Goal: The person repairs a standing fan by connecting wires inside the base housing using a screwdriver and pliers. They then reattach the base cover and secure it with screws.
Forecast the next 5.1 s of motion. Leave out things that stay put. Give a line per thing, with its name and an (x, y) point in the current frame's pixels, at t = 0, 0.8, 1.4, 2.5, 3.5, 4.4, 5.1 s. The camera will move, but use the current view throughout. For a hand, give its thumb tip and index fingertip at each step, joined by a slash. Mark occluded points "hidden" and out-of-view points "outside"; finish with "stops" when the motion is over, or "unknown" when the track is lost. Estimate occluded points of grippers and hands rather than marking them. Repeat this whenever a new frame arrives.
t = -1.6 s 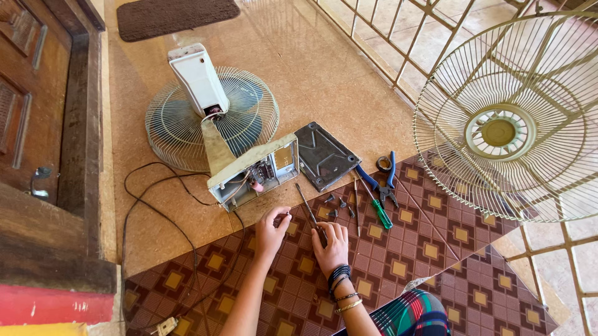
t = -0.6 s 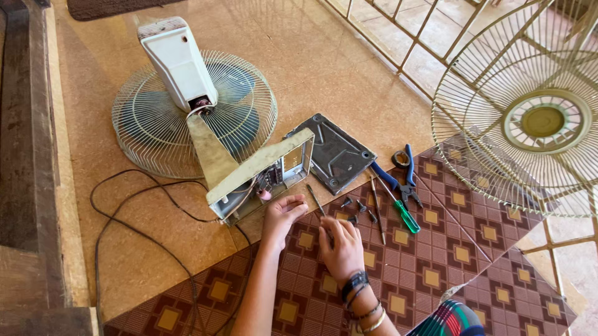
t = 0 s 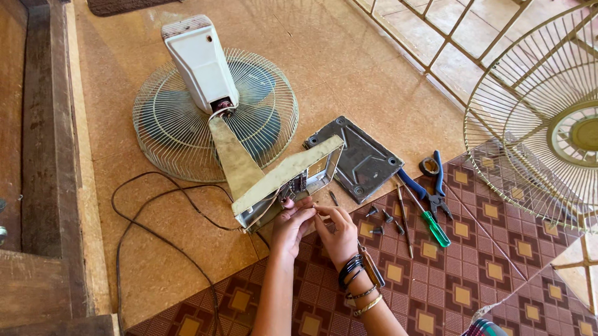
left hand: (311, 210)/(308, 200) (298, 208)/(295, 201) (300, 209)/(296, 202) (295, 210)/(293, 202) (287, 206)/(291, 200) stops
right hand: (317, 218)/(318, 206) (305, 200)/(309, 194) stops

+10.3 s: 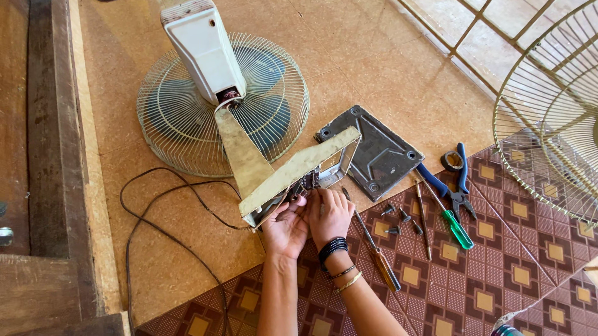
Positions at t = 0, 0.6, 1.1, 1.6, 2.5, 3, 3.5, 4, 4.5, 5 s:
cream electric fan with blue blades: (238, 145) (237, 145) (236, 147) (236, 148) (252, 154) (238, 149) (227, 149) (211, 155) stops
left hand: (284, 203)/(292, 193) (280, 202)/(295, 195) (278, 202)/(294, 196) (279, 204)/(294, 199) (352, 170)/(330, 170) (348, 147)/(312, 149) (319, 156)/(281, 161) (313, 180)/(281, 167) (321, 207)/(289, 188) (181, 242)/(192, 218)
right hand: (314, 194)/(317, 193) (309, 195)/(315, 192) (309, 195)/(315, 190) (310, 197)/(315, 192) (328, 236)/(331, 236) (325, 238)/(329, 238) (325, 239)/(329, 239) (327, 241)/(330, 241) (328, 241)/(332, 241) (327, 213)/(325, 213)

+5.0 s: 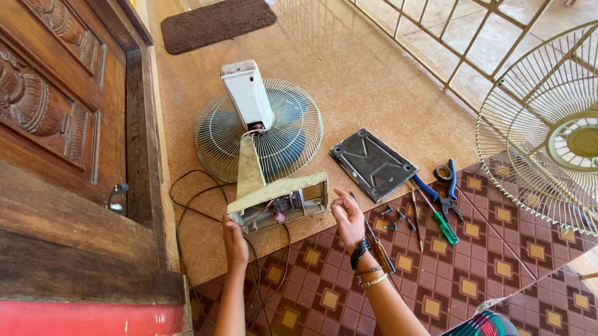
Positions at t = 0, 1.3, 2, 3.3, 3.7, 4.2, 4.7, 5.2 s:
cream electric fan with blue blades: (250, 162) (282, 130) (287, 133) (297, 147) (292, 146) (293, 147) stops
left hand: (225, 221)/(233, 207) (320, 154)/(302, 152) (273, 189)/(269, 178) (301, 210)/(300, 218) (286, 203)/(279, 202) (283, 198)/(279, 191) stops
right hand: (336, 207)/(335, 207) (325, 216)/(319, 220) (329, 197)/(325, 197) (322, 241)/(325, 236) (320, 237)/(324, 232) (296, 206)/(299, 201) (289, 197)/(295, 197) (290, 196)/(298, 199)

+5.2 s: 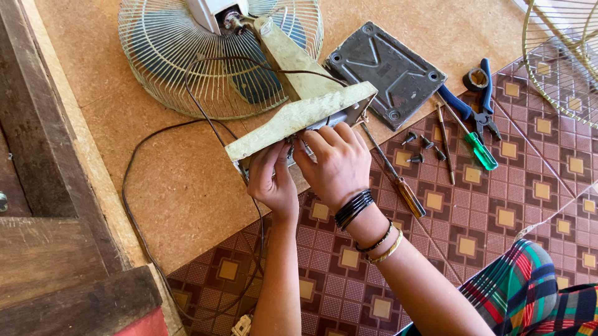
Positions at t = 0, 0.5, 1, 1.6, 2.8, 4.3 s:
right hand: (297, 142)/(309, 146) (296, 145)/(309, 149) (297, 143)/(306, 143) (300, 141)/(307, 135) (339, 200)/(342, 194) (340, 238)/(332, 234)

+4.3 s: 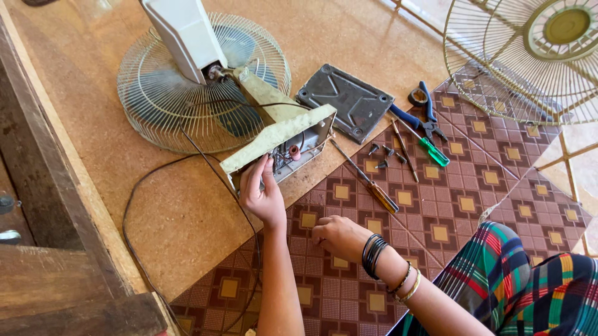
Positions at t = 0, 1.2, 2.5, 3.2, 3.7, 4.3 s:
right hand: (323, 243)/(316, 241) (284, 160)/(283, 151) (284, 163)/(285, 164) (288, 162)/(291, 147) (292, 168)/(292, 150) (281, 158)/(286, 156)

